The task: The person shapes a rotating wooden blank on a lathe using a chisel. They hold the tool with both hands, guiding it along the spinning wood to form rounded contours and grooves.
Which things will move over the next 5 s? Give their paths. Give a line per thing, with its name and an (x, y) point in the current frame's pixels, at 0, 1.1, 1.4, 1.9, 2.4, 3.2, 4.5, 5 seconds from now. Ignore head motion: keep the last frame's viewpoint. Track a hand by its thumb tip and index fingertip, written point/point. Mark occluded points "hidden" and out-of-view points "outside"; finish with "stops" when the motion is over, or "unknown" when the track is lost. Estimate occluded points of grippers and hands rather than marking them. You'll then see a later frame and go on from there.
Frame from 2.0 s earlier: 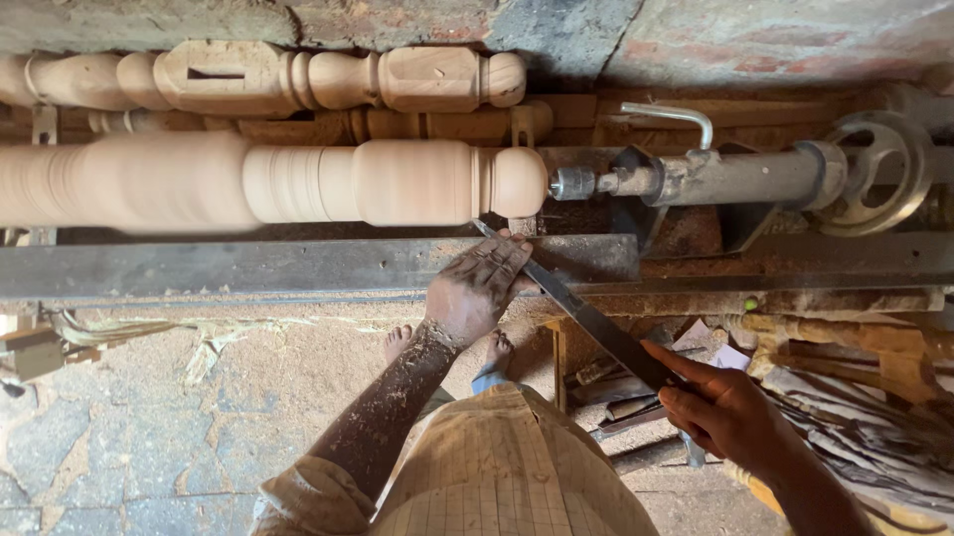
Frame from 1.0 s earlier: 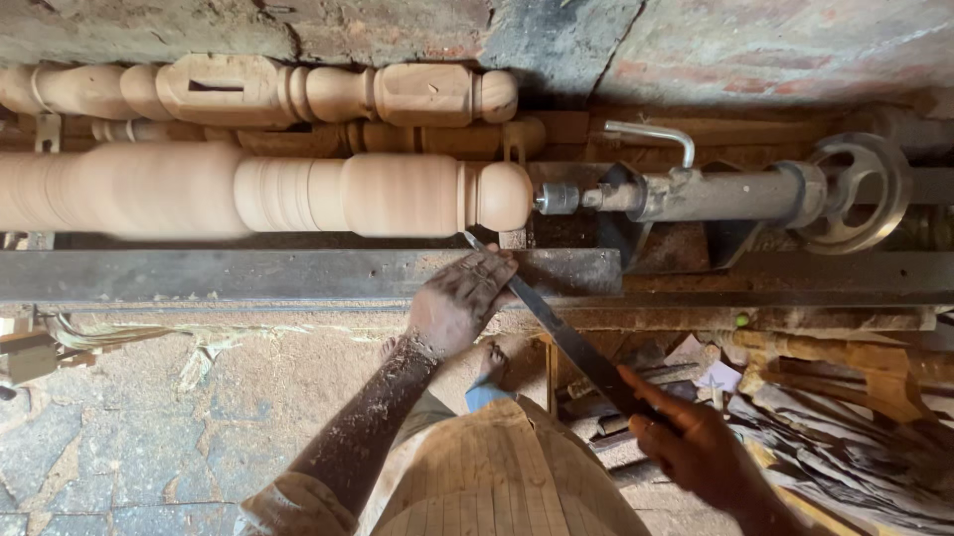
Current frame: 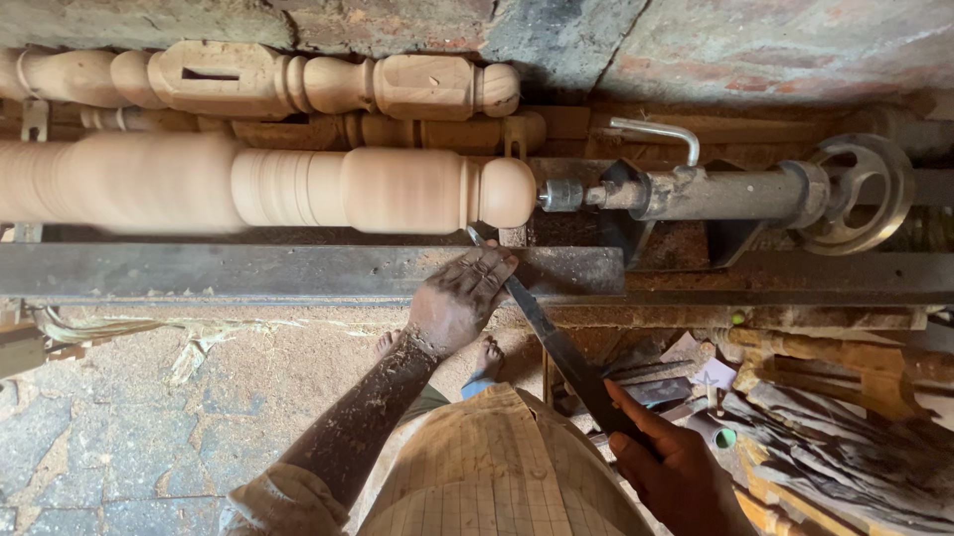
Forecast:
dark narrow pointed steel chisel: (553, 339) (552, 343) (550, 345) (539, 352) (519, 361) (565, 341) (549, 351) (549, 351)
left hand: (508, 278)/(510, 262) (511, 275)/(509, 259) (507, 284)/(507, 265) (496, 277)/(507, 262) (489, 278)/(511, 266) (519, 289)/(511, 262) (510, 274)/(510, 251) (521, 273)/(530, 253)
right hand: (611, 436)/(610, 387) (613, 439)/(611, 391) (609, 442)/(606, 393) (584, 459)/(591, 407) (531, 500)/(560, 425) (623, 447)/(619, 373) (575, 448)/(591, 376) (569, 464)/(589, 396)

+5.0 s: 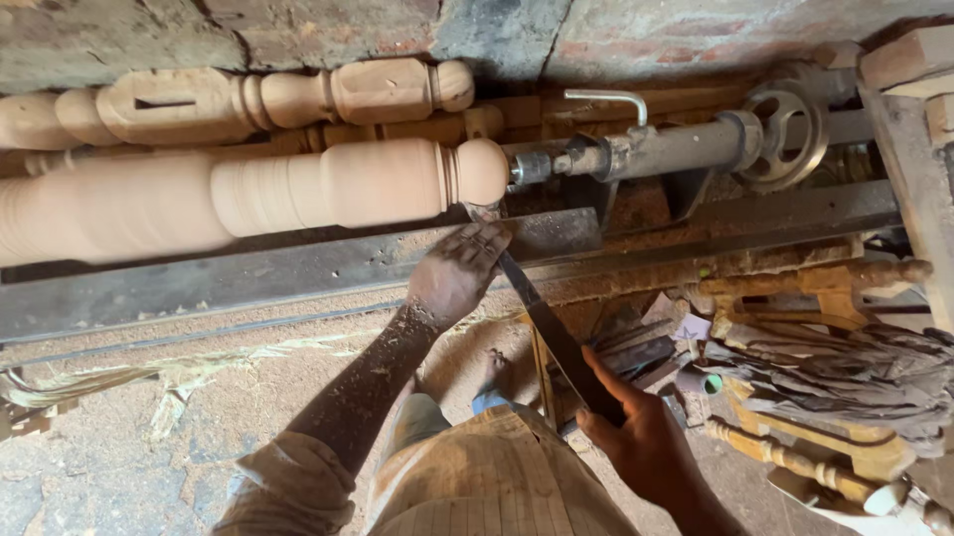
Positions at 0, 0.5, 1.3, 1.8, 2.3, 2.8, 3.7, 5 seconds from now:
dark narrow pointed steel chisel: (543, 319) (541, 315) (575, 410) (555, 225) (553, 205) stops
left hand: (503, 250)/(509, 231) (503, 249)/(510, 226) (492, 387)/(499, 345) (469, 446)/(468, 413) (465, 455)/(464, 427) (458, 451)/(462, 428) (505, 401)/(509, 370) (504, 263)/(498, 244)
right hand: (580, 416)/(587, 353) (581, 408)/(584, 340) (596, 497)/(611, 476) (545, 266)/(544, 261) (588, 379)/(588, 387) (597, 379)/(624, 383) unknown

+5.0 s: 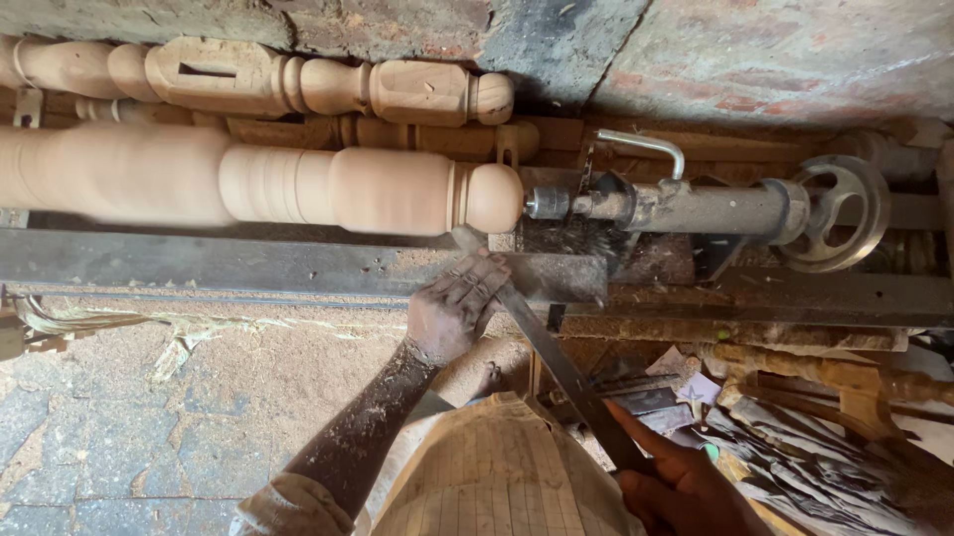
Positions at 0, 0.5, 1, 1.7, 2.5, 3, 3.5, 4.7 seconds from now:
long flat steel chisel: (563, 369) (547, 373) (536, 380) (532, 380) (564, 378) (569, 369) (568, 372) (558, 375)
left hand: (505, 293)/(502, 272) (498, 276)/(503, 262) (490, 265)/(504, 252) (472, 282)/(497, 261) (500, 273)/(500, 256) (496, 280)/(495, 258) (492, 275)/(494, 255) (504, 288)/(498, 252)
right hand: (622, 469)/(613, 409) (592, 478)/(593, 413) (571, 490)/(575, 425) (566, 514)/(586, 448) (621, 507)/(626, 434) (642, 499)/(641, 429) (631, 494)/(634, 423) (623, 506)/(624, 433)

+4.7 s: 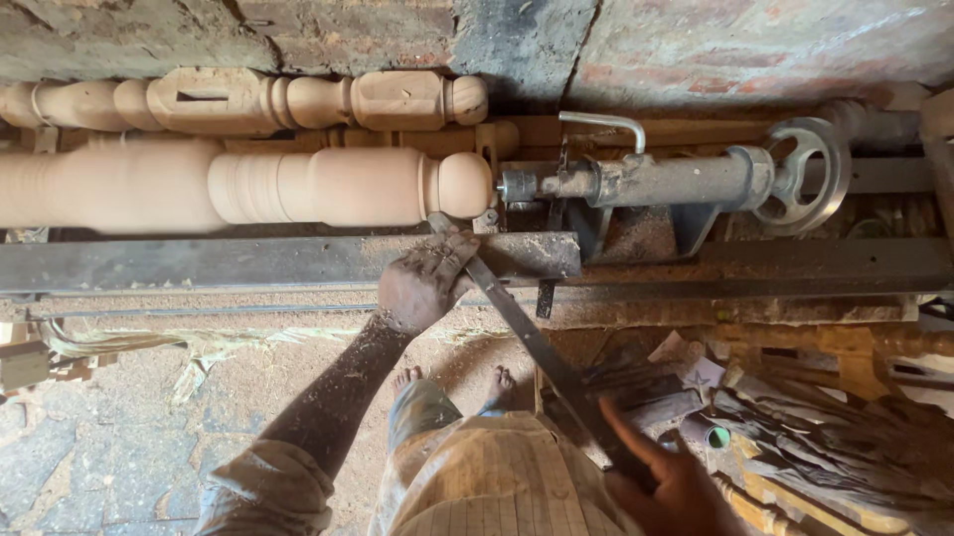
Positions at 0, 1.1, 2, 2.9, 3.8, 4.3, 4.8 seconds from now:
long flat steel chisel: (543, 353) (553, 345) (533, 355) (524, 377) (528, 287) (536, 231) (536, 231)
left hand: (482, 270)/(476, 237) (487, 266)/(480, 232) (479, 261)/(479, 234) (480, 293)/(498, 278) (430, 432)/(439, 408) (430, 437)/(436, 417) (448, 413)/(450, 390)
right hand: (618, 479)/(616, 408) (615, 466)/(618, 386) (577, 474)/(589, 399) (567, 507)/(589, 478) (518, 327)/(527, 321) (569, 350)/(580, 358) (589, 435)/(607, 423)

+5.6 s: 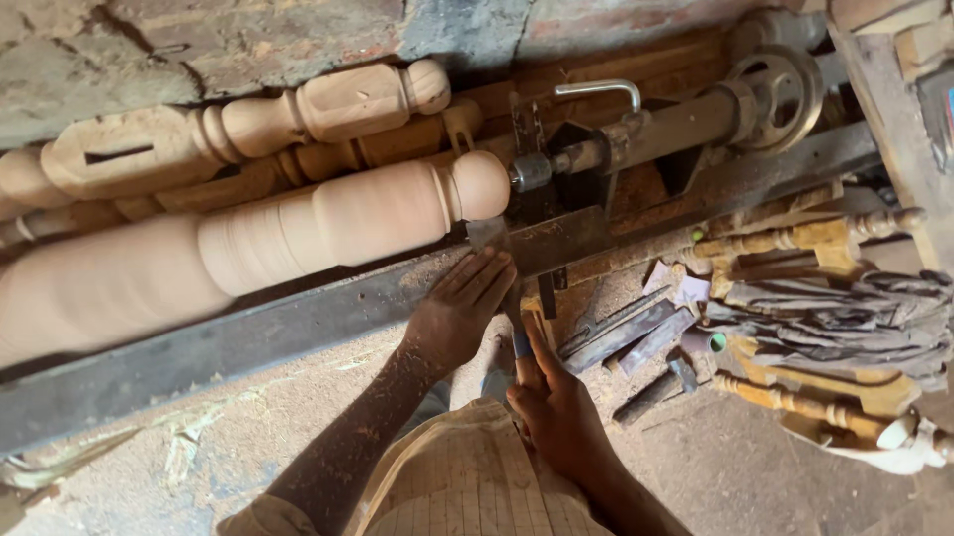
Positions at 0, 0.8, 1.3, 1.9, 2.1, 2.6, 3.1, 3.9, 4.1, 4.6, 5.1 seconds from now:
wide chisel with blue-collared wooden handle: (516, 325) (564, 303) (590, 271) (601, 248) (602, 251) (565, 303) (526, 324) (470, 329) (457, 329) (451, 329) (473, 323)
left hand: (491, 296)/(510, 270) (540, 298)/(533, 260) (549, 274)/(540, 241) (563, 268)/(549, 235) (564, 271)/(550, 236) (531, 292)/(528, 258) (510, 312)/(514, 268) (471, 302)/(493, 270) (468, 303)/(488, 271) (463, 306)/(482, 273) (479, 300)/(493, 272)
right hand: (513, 388)/(529, 316) (589, 358)/(579, 296) (631, 309)/(601, 255) (643, 276)/(602, 232) (641, 282)/(601, 233) (591, 357)/(580, 295) (529, 389)/(548, 327) (444, 388)/(484, 318) (426, 384)/(473, 312) (408, 380)/(464, 309) (443, 388)/(484, 311)

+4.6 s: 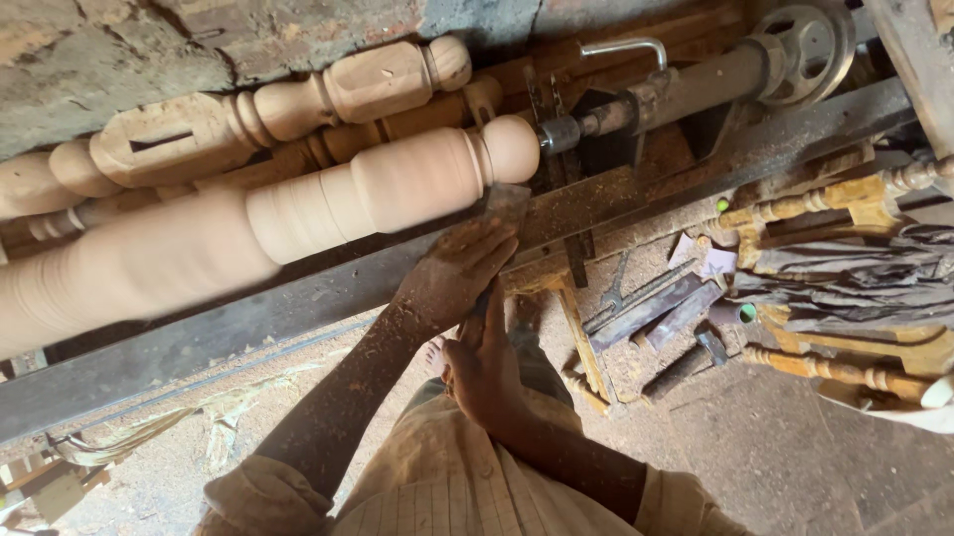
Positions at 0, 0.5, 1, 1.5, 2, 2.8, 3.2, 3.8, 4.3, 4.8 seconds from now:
wide chisel with blue-collared wooden handle: (484, 295) (506, 290) (557, 285) (600, 258) (614, 232) (617, 234) (595, 266) (625, 230) (630, 217) (707, 290)
left hand: (495, 273)/(513, 240) (510, 267)/(523, 239) (536, 263)/(545, 238) (558, 257)/(565, 226) (565, 257)/(561, 223) (593, 246)/(568, 210) (568, 268)/(553, 230) (579, 241)/(573, 207) (578, 221)/(583, 195) (505, 154)/(487, 124)
right hand: (446, 344)/(497, 275) (480, 352)/(515, 278) (557, 354)/(562, 267) (634, 311)/(602, 244) (676, 266)/(612, 217) (670, 276)/(610, 217) (633, 319)/(593, 241) (670, 273)/(617, 215) (690, 252)/(628, 203) (750, 335)/(701, 283)

